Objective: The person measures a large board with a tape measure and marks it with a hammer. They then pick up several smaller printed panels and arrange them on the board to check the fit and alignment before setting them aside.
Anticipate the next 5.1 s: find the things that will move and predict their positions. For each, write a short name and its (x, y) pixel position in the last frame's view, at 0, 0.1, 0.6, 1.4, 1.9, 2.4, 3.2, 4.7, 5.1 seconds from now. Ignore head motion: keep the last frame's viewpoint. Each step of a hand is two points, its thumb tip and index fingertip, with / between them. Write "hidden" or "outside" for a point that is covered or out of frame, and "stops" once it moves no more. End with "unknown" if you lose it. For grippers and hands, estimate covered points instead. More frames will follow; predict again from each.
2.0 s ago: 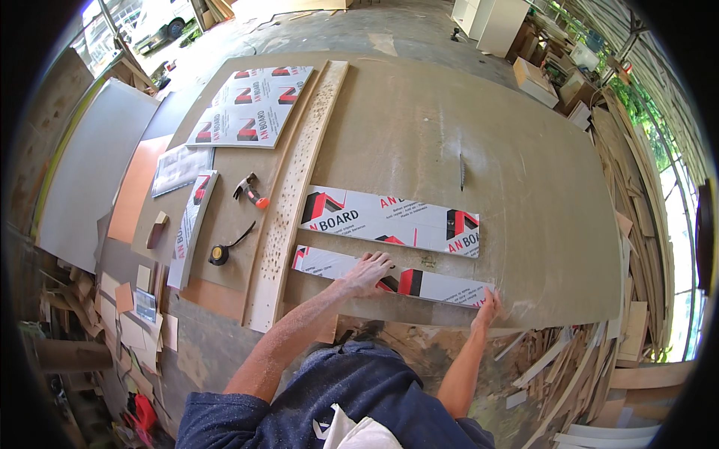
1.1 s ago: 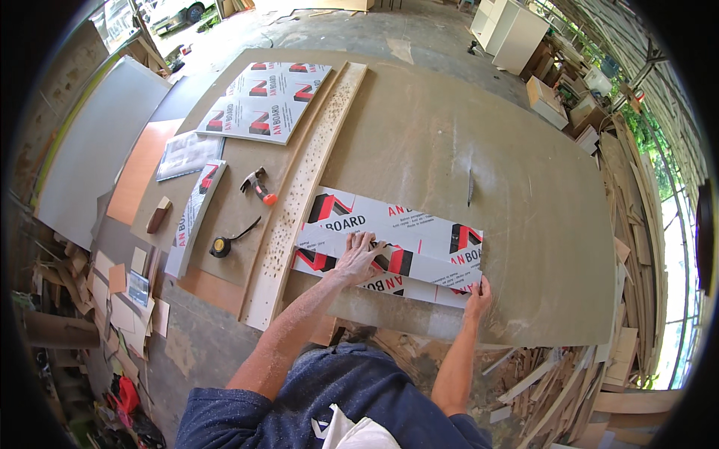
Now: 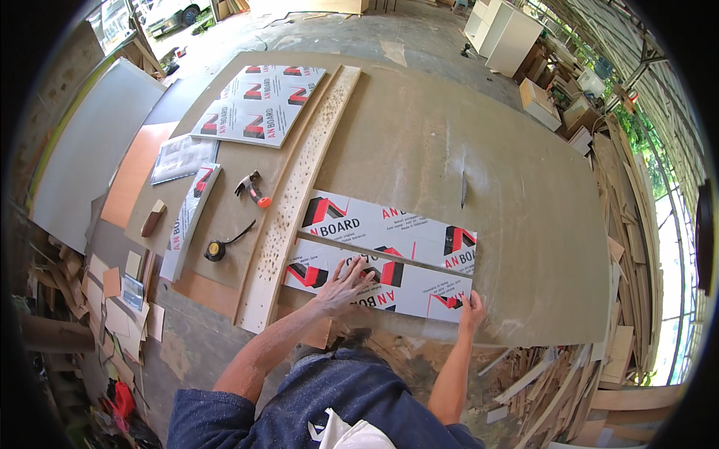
wider printed board strip: (390, 230) (390, 230) (393, 227) (394, 231) (394, 214) (395, 210) stops
narrow printed board strip: (384, 272) (386, 270) (386, 263) (389, 267) (385, 245) (388, 241) (395, 239) stops
narrow printed board strip: (377, 297) (379, 297) (380, 289) (383, 296) (379, 271) (381, 269) (390, 267) stops
left hand: (364, 312)/(373, 272) (362, 308)/(370, 268) (358, 301)/(358, 246) unknown
right hand: (464, 296)/(471, 288) (464, 296)/(471, 289) (474, 274)/(476, 273) (478, 248)/(478, 254) (471, 237)/(468, 237) (471, 245)/(469, 242) (443, 421)/(446, 426) (580, 335)/(575, 336) (579, 338)/(578, 343)

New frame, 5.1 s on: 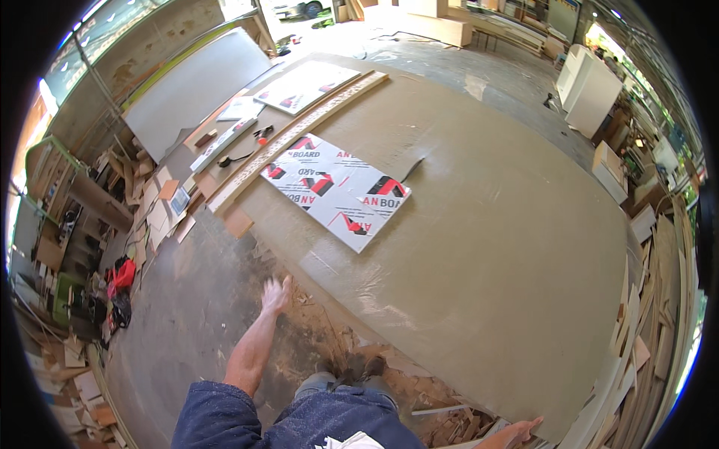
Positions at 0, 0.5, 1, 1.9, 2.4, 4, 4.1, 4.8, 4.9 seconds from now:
large printed board panel: (304, 86) (304, 86) (304, 86) (304, 86) (304, 86) (289, 84) (288, 90) (279, 298) (283, 299)
left hand: (290, 283)/(274, 278) (263, 420)/(263, 424) (216, 385)/(218, 389) (182, 154)/(185, 156) (249, 106)/(251, 108) (231, 86)/(242, 84) (218, 86)/(227, 81) (194, 245)/(204, 249) (197, 251)/(206, 254)
right hand: (535, 421)/(532, 428) (358, 291)/(365, 279) (243, 216)/(254, 201) (270, 144)/(270, 146) (304, 130)/(319, 131) (223, 117)/(246, 104) (213, 140)/(241, 123) (284, 375)/(294, 378) (286, 375)/(296, 379)

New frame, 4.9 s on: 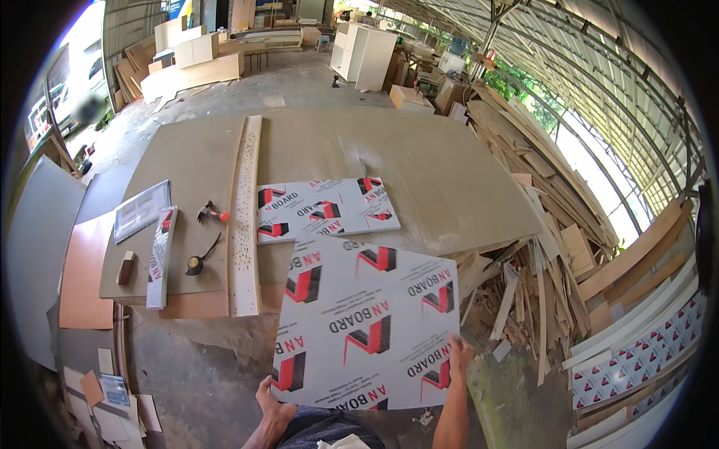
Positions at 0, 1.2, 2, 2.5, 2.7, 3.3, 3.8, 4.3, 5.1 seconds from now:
wider printed board strip: (321, 193) (321, 193) (321, 193) (321, 193) (312, 182) (314, 179) (313, 179) (308, 179) (313, 190)
narrow printed board strip: (326, 210) (326, 210) (326, 210) (326, 210) (322, 214) (320, 212) (321, 214) (327, 225) (322, 225)
narrow printed board strip: (329, 226) (329, 226) (329, 226) (329, 226) (326, 232) (323, 230) (327, 248) (325, 231) (323, 233)
large printed board panel: (367, 326) (331, 312) (330, 308) (344, 309) (344, 303) (341, 292) (333, 278) stops
left hand: (268, 376)/(281, 367) (256, 378)/(260, 367) (251, 301)/(240, 301) (320, 183)/(308, 174) (319, 188)/(308, 181) stops
right hand: (451, 336)/(450, 336) (409, 298)/(407, 303) (405, 305)/(400, 302) (422, 311)/(419, 309) (423, 307)/(420, 306) (429, 295)/(424, 300) (409, 227)/(406, 228) (405, 211)/(401, 208) (402, 208)/(398, 207)

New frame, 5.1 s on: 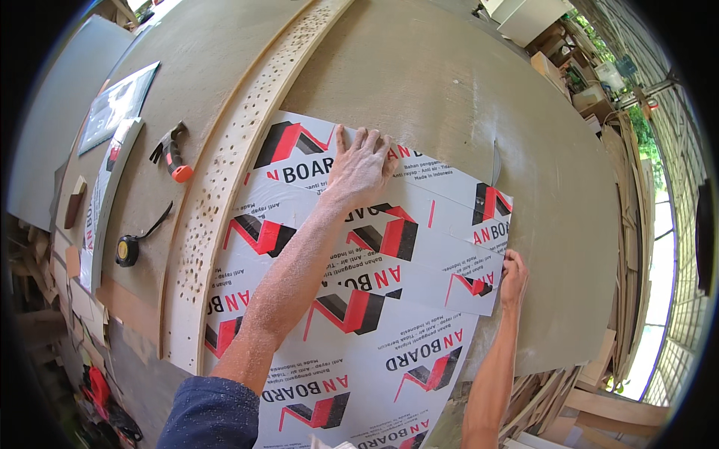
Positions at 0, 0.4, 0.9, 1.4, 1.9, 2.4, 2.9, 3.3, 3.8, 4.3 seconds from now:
narrow printed board strip: (366, 276) (367, 278) (365, 278) (365, 274) (365, 275) (366, 281) (369, 284) (377, 284) stops
right hand: (508, 263)/(504, 252) (510, 256)/(508, 249) (503, 262)/(504, 250) (502, 264)/(506, 251) (507, 257)/(508, 244) (511, 243)/(507, 230) (510, 268)/(509, 259) (505, 292)/(500, 286) (462, 354)/(474, 346) (462, 354)/(475, 344)

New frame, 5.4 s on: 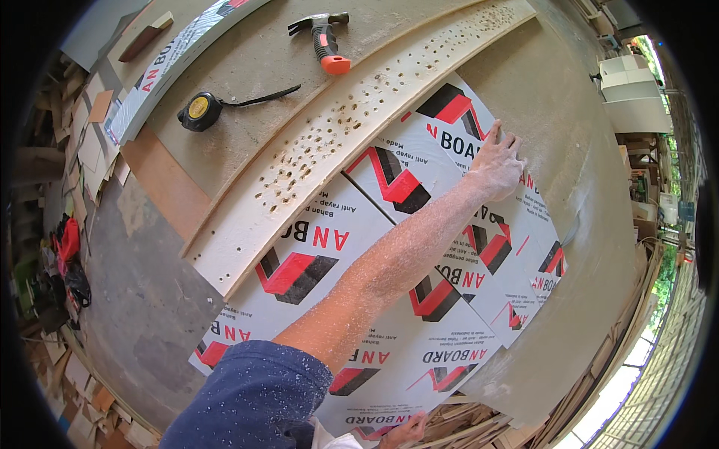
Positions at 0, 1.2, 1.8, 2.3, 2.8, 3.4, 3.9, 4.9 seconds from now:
wider printed board strip: (511, 189) (518, 203) (519, 201) (515, 196) stops
narrow printed board strip: (481, 238) (463, 218) (464, 216) (488, 241) stops
narrow printed board strip: (455, 276) (430, 247) (432, 242) (459, 275) stops
large printed board panel: (365, 342) (344, 336) (352, 342) (352, 345) (352, 324) (350, 343) (349, 359) (355, 359)
left hand: (513, 171)/(520, 164) (511, 162)/(515, 153) (507, 161)/(514, 149) (429, 206)/(434, 161) (198, 306)/(195, 288) (198, 320)/(206, 303) (202, 329)/(209, 315) (336, 325)/(336, 292)
right hand: (422, 414)/(414, 413) (379, 420)/(372, 419) (391, 418)/(387, 411) (390, 409)/(384, 402) (420, 386)/(409, 375) (426, 378)/(419, 368) (429, 380)/(423, 370) (423, 378)/(414, 371)

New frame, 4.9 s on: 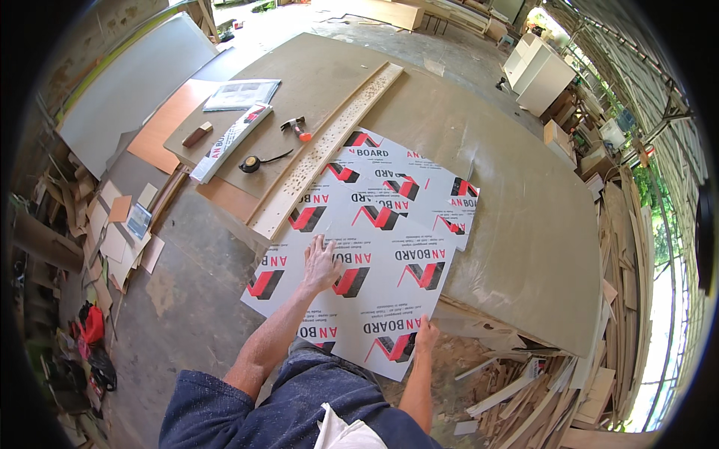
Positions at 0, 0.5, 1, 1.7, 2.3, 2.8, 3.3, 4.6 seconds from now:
left hand: (337, 261)/(331, 241) (334, 262)/(328, 238) (366, 224)/(359, 198) (374, 194)/(371, 173) (373, 195)/(368, 174) (376, 195)/(370, 174) (374, 197)/(369, 175) (370, 193)/(366, 174)
right hand: (425, 314)/(419, 319) (427, 315)/(421, 319) (423, 317)/(418, 327) (473, 280)/(471, 283) (478, 234)/(475, 233) (476, 229)/(477, 227) (482, 217)/(481, 212) (374, 387)/(380, 390)

